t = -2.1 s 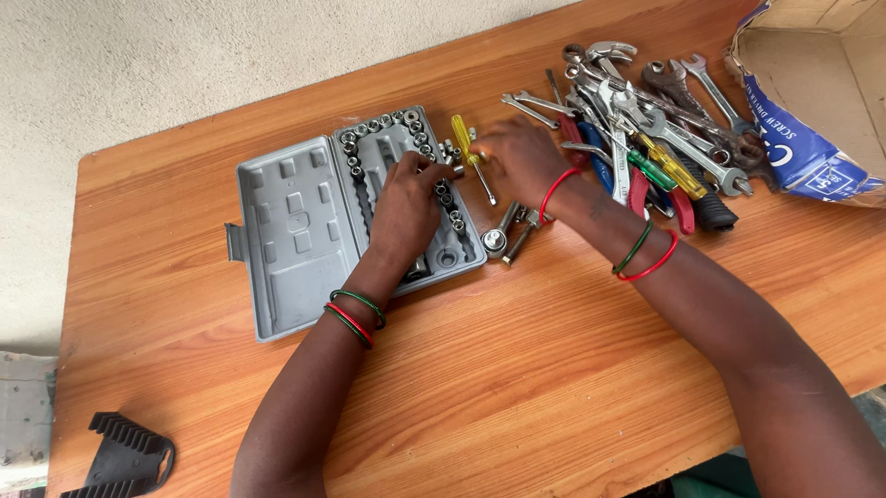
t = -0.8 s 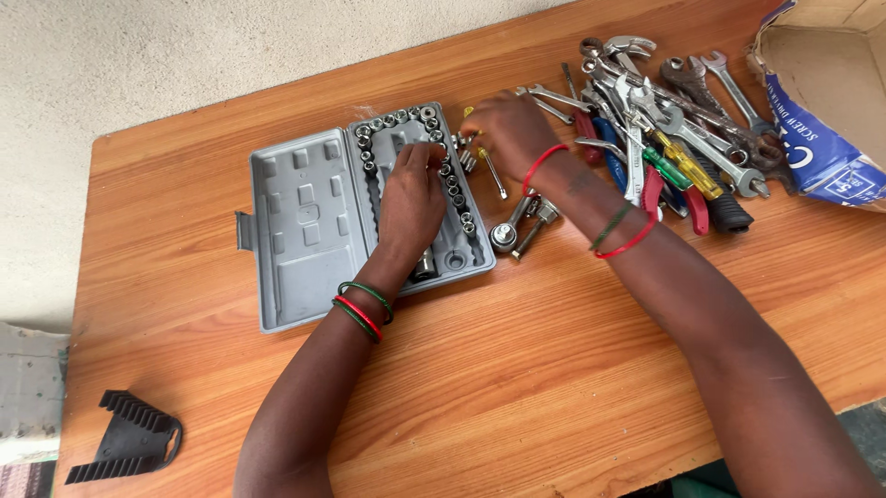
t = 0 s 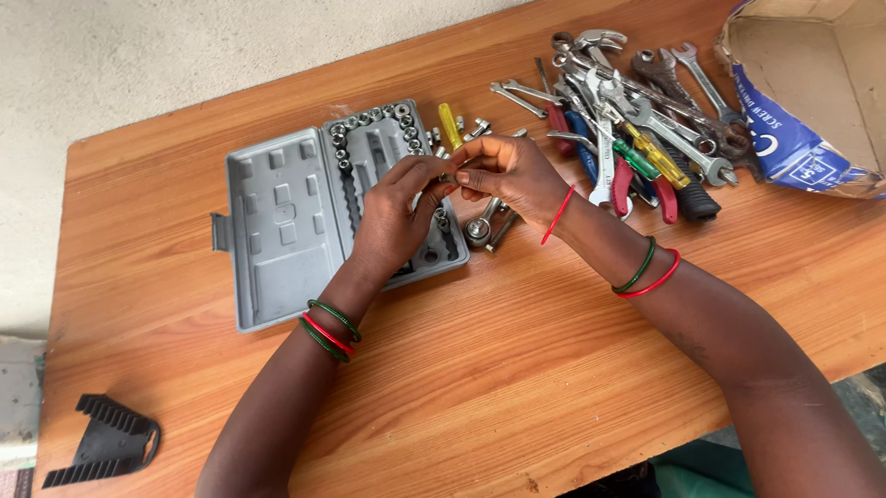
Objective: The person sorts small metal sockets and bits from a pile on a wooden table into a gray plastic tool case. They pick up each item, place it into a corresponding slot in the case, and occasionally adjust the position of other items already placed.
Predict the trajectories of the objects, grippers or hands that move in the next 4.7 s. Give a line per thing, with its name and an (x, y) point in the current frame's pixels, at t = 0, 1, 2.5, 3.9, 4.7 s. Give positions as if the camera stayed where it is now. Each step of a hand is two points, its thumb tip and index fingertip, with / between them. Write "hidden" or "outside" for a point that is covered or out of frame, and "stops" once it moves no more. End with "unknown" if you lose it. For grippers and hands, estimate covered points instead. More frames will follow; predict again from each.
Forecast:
small chrome socket: (450, 177) (345, 167) (349, 179) stops
small chrome socket: hidden hidden (441, 155) (443, 195) (351, 179)
left hand: (451, 188)/(454, 167) (332, 169)/(341, 150) (404, 188)/(409, 176) (443, 206)/(439, 178) (343, 184)/(347, 169)
right hand: (462, 176)/(453, 163) (461, 191)/(453, 181) (468, 165)/(443, 158) (448, 209)/(452, 191) (450, 212)/(445, 208)

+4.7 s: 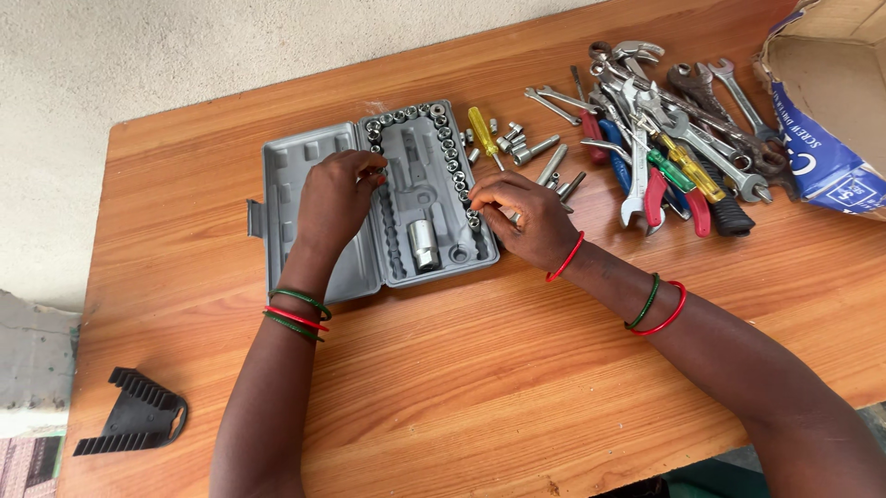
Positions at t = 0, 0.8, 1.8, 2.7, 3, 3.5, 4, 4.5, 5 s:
left hand: (376, 175)/(381, 162) (376, 183)/(382, 171) (358, 176)/(374, 170) (363, 182)/(381, 170) (361, 173)/(378, 158) (362, 151)/(382, 150) (366, 145)/(370, 150) (363, 149)/(373, 146) (378, 153)/(372, 157)

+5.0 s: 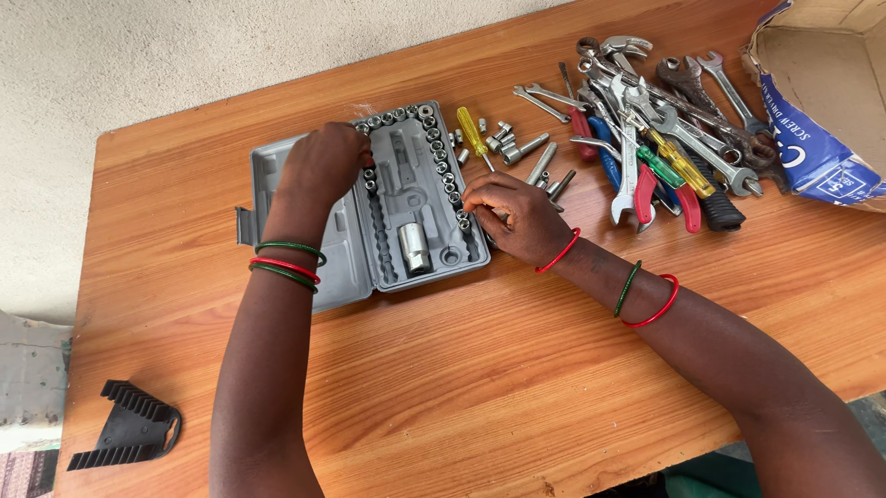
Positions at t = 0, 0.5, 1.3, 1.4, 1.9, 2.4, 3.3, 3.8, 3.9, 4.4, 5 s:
left hand: (364, 156)/(357, 160) (363, 163)/(349, 163) (352, 162)/(359, 162) (355, 164)/(360, 168) (363, 169)/(362, 178) (362, 160)/(362, 160) (353, 159)/(358, 153) (354, 158)/(357, 154) (354, 157)/(356, 155) (352, 154)/(356, 149) (353, 153)/(350, 145)

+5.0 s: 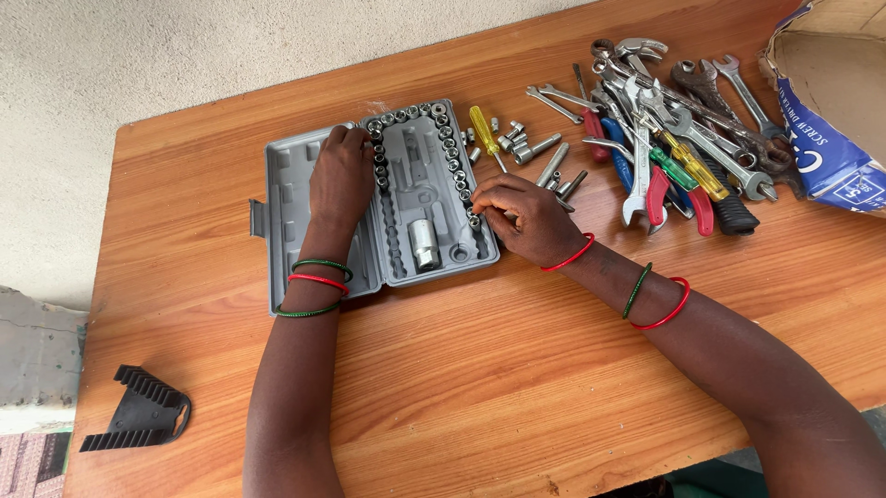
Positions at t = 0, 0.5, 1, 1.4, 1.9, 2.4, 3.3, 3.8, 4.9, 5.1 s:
left hand: (370, 148)/(367, 141) (367, 149)/(367, 141) (369, 148)/(371, 133) (368, 148)/(369, 132) (368, 148)/(366, 123) (371, 147)/(375, 133) (370, 150)/(371, 123) (372, 149)/(373, 129) (373, 151)/(378, 147) (375, 150)/(378, 148)
right hand: (482, 213)/(477, 210) (482, 214)/(477, 209) (483, 213)/(478, 208) (481, 213)/(478, 209) (482, 212)/(477, 209) (483, 213)/(478, 210) (484, 215)/(479, 211) (484, 213)/(479, 211) (506, 192)/(498, 185) (503, 192)/(497, 187)

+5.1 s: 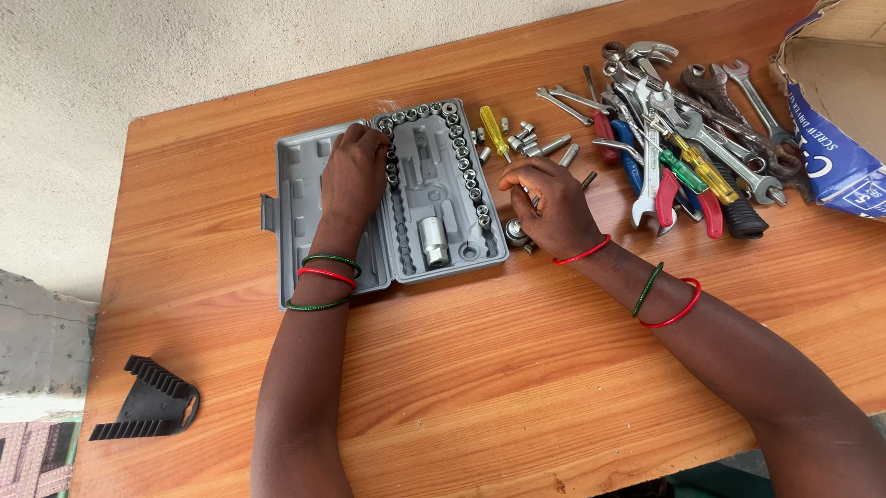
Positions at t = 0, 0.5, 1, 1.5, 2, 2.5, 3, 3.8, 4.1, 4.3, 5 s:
left hand: (382, 148)/(385, 146) (380, 145)/(379, 142) (385, 154)/(381, 151) (383, 151)/(380, 154) (384, 150)/(384, 148) (385, 161)/(394, 150) (390, 160)/(391, 153) (395, 169)/(389, 162) (394, 169)/(388, 162) (389, 164)/(387, 158) (391, 174)/(391, 168)

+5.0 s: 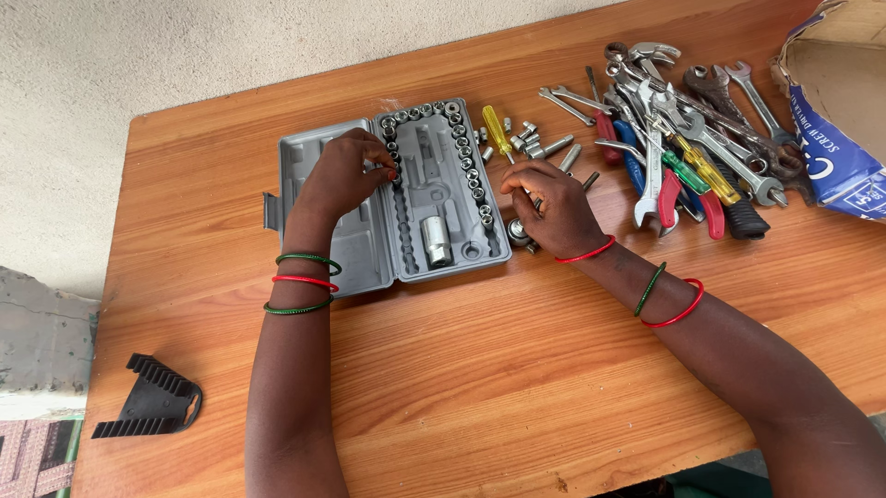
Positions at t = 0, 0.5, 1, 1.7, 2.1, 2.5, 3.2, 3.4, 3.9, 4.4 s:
small chrome socket: hidden hidden (551, 205) hidden hidden hidden (481, 215) (471, 220) (393, 178) (393, 184)
left hand: (391, 173)/(391, 167) (434, 159)/(428, 156) (476, 179)/(475, 172) (468, 165)/(465, 160) (446, 181)/(444, 179) (448, 206)/(450, 202) (484, 237)/(471, 217) (479, 234)/(470, 214) (389, 179)/(383, 176) (397, 186)/(392, 184)
right hand: (510, 195)/(505, 187) (547, 161)/(541, 152) (551, 160)/(545, 149) (542, 213)/(558, 202) (544, 221)/(563, 203) (552, 213)/(565, 206) (483, 213)/(486, 201) (480, 222)/(482, 210) (493, 193)/(490, 187) (486, 203)/(485, 195)

